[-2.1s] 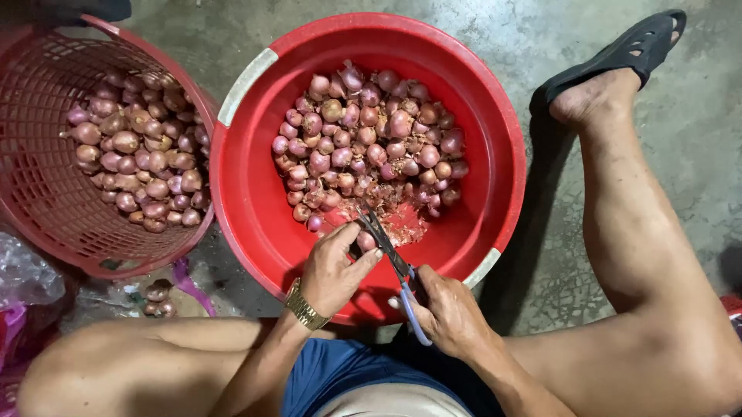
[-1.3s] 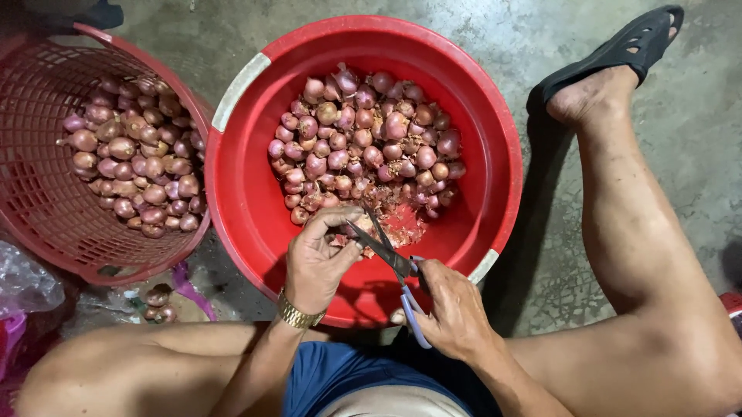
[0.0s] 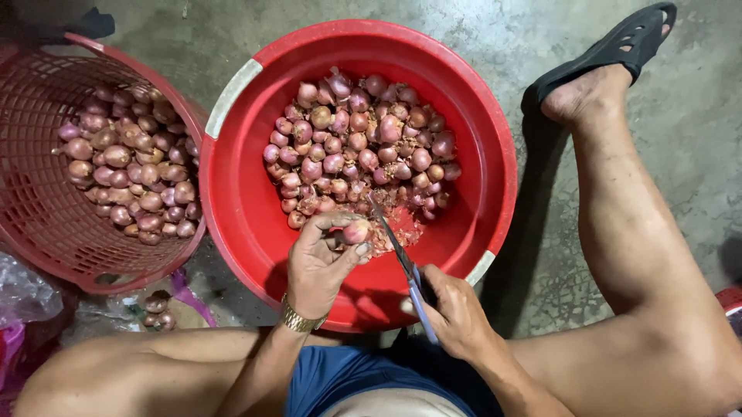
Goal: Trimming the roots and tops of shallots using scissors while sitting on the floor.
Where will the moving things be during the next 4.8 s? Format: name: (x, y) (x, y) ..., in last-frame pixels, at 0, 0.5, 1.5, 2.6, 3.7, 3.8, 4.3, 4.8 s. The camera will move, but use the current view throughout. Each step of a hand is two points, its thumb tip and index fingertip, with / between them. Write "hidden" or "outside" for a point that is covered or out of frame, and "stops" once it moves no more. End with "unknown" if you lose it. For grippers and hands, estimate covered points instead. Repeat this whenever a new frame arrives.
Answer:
scissors with lavender handles: (408, 269) (401, 273) (402, 276) (400, 274) (399, 268) (399, 268) (399, 276) (429, 241)
pinkish-brown shallot: (356, 232) (359, 239) (362, 241) (362, 242) (361, 227) (363, 231) (365, 239) (265, 228)
left hand: (360, 255)/(347, 222) (363, 258)/(350, 229) (370, 255)/(350, 233) (349, 248)/(354, 230) (364, 247)/(354, 212) (369, 253)/(353, 227) (374, 256)/(355, 232) (353, 220)/(349, 204)
right hand: (658, 33)/(576, 59) (653, 34)/(572, 65) (660, 32)/(570, 52) (656, 31)/(568, 44) (644, 39)/(571, 65) (653, 37)/(571, 64) (649, 34)/(567, 50) (661, 35)/(574, 61)

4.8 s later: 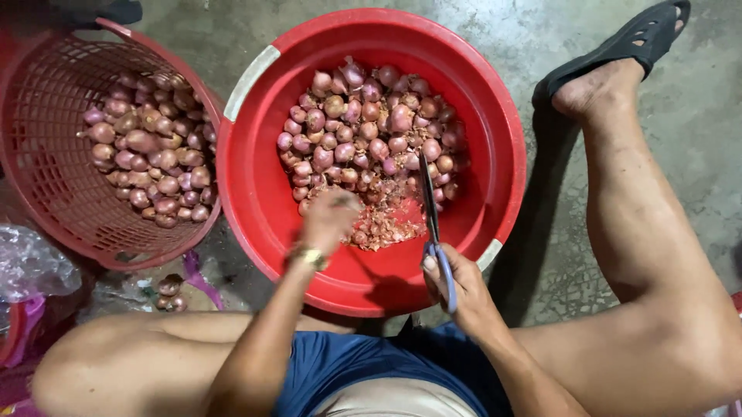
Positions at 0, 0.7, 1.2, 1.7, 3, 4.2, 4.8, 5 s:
scissors with lavender handles: (434, 235) (416, 249) (398, 267) (405, 268) stops
pinkish-brown shallot: (271, 215) (103, 189) stops
pale purple shallot: hidden hidden (344, 227) (369, 236) (373, 227) (377, 226) (372, 223) (369, 224)
left hand: (358, 211)/(354, 196) (356, 214)/(372, 198) (356, 238)/(346, 204) (374, 250)/(366, 228) (370, 240)/(363, 216) (368, 237)/(363, 218) (375, 239)/(359, 217) (362, 233)/(358, 211)

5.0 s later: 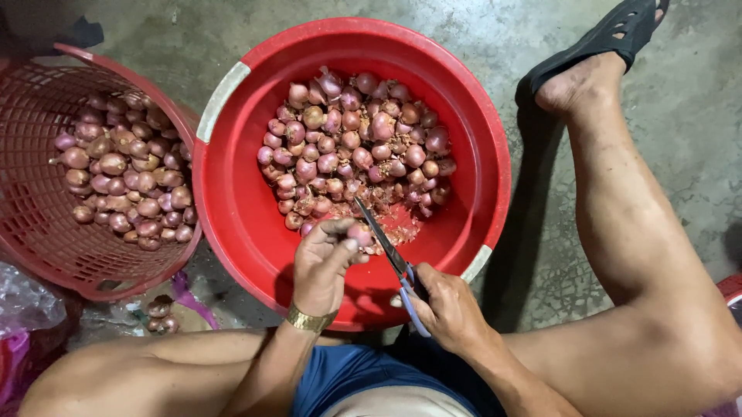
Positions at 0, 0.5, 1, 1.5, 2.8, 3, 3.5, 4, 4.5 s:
scissors with lavender handles: (400, 269) (399, 264) (412, 247) (413, 244) (396, 262) (398, 264) (395, 262) (402, 264) (400, 270)
copper-pink shallot: hidden hidden hidden hidden (349, 233) (351, 231) (352, 237) (341, 257) (336, 235)
left hand: (352, 245)/(348, 222) (344, 237)/(347, 235) (300, 193)/(307, 180) (360, 238)/(330, 213) (358, 245)/(348, 225) (358, 246)/(344, 219) (344, 244)/(356, 220) (343, 235)/(348, 239) (326, 219)/(350, 199)
right hand: (654, 18)/(568, 42) (661, 19)/(566, 20) (641, 19)/(563, 46) (665, 15)/(573, 50) (648, 13)/(568, 54) (643, 12)/(565, 48) (653, 13)/(566, 49) (653, 15)/(569, 42) (652, 17)/(563, 44)

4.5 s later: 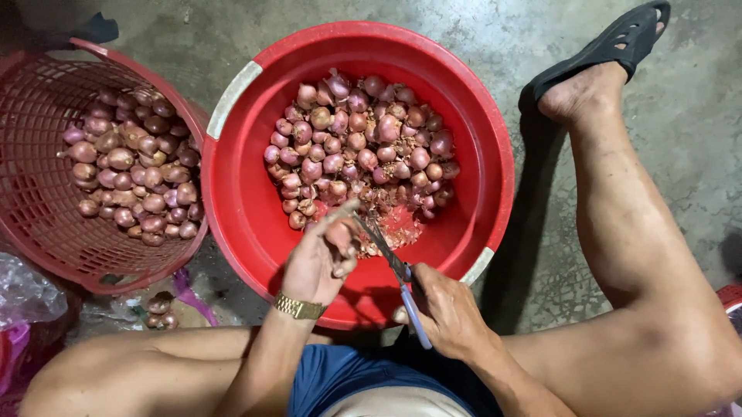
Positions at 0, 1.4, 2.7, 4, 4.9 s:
scissors with lavender handles: (400, 272) (399, 270) (418, 255) (393, 275) (400, 274)
copper-pink shallot: (340, 235) (364, 233) hidden hidden hidden
pink shallot: hidden hidden hidden (354, 247) (331, 231)
left hand: (330, 219)/(354, 201) (351, 239)/(356, 212) (344, 223)/(343, 219) (354, 258)/(342, 239) (334, 251)/(325, 205)
right hand: (656, 30)/(567, 53) (649, 27)/(561, 45) (410, 295)/(409, 294) (389, 309)/(403, 302) (394, 319)/(401, 288)

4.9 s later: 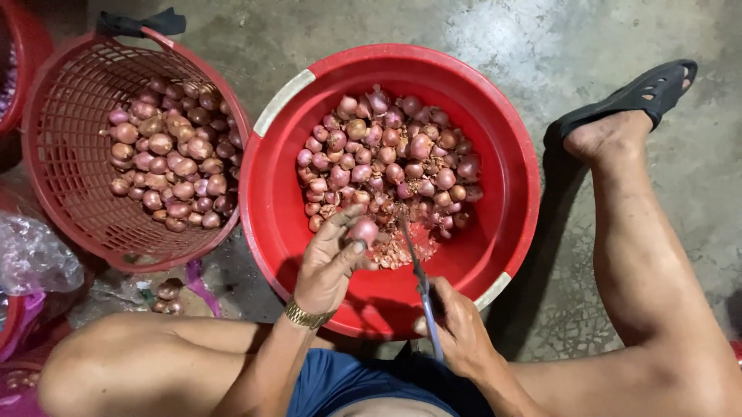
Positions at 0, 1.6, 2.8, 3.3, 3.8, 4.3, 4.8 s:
scissors with lavender handles: (422, 281) (412, 292) (431, 274) (407, 280) (415, 282) stops
golden-brown shallot: hidden hidden hidden (371, 245) (368, 241) (375, 257) (383, 259)
left hand: (364, 250)/(360, 204) (367, 249)/(359, 228) (385, 219)/(393, 216) (375, 262)/(371, 236) (369, 259)/(365, 227) (367, 254)/(374, 241) (372, 260)/(380, 245)
right hand: (413, 325)/(420, 296) (406, 317)/(422, 323) (419, 306)/(433, 306) (411, 316)/(425, 283) (409, 314)/(429, 313) (412, 315)/(429, 309) (418, 311)/(425, 299)

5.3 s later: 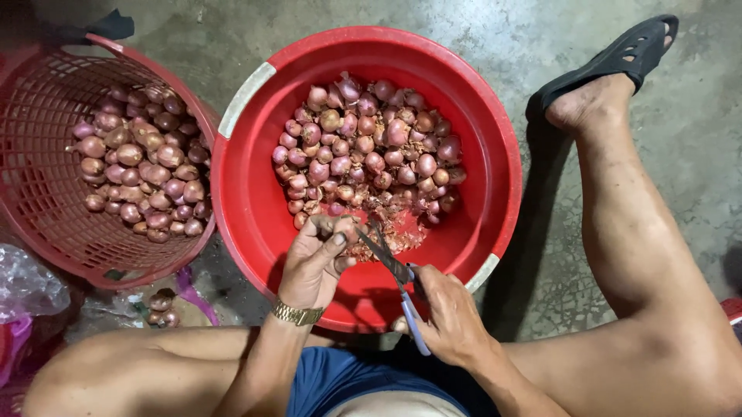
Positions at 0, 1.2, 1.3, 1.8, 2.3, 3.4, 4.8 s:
scissors with lavender handles: (400, 275) (414, 263) (415, 264) (415, 265) (410, 275) (398, 276) (396, 268)
golden-brown shallot: (345, 229) (316, 226) (283, 215) hidden hidden hidden hidden
left hand: (338, 242)/(330, 227) (292, 215)/(323, 207) (253, 210)/(285, 194) (329, 241)/(324, 232) (351, 226)/(365, 203) (357, 254)/(362, 227) (363, 251)/(345, 225)
right hand: (392, 321)/(411, 279) (407, 292)/(417, 300) (407, 293)/(417, 300) (405, 297)/(420, 303) (399, 307)/(413, 307) (397, 301)/(414, 306) (394, 305)/(415, 291)

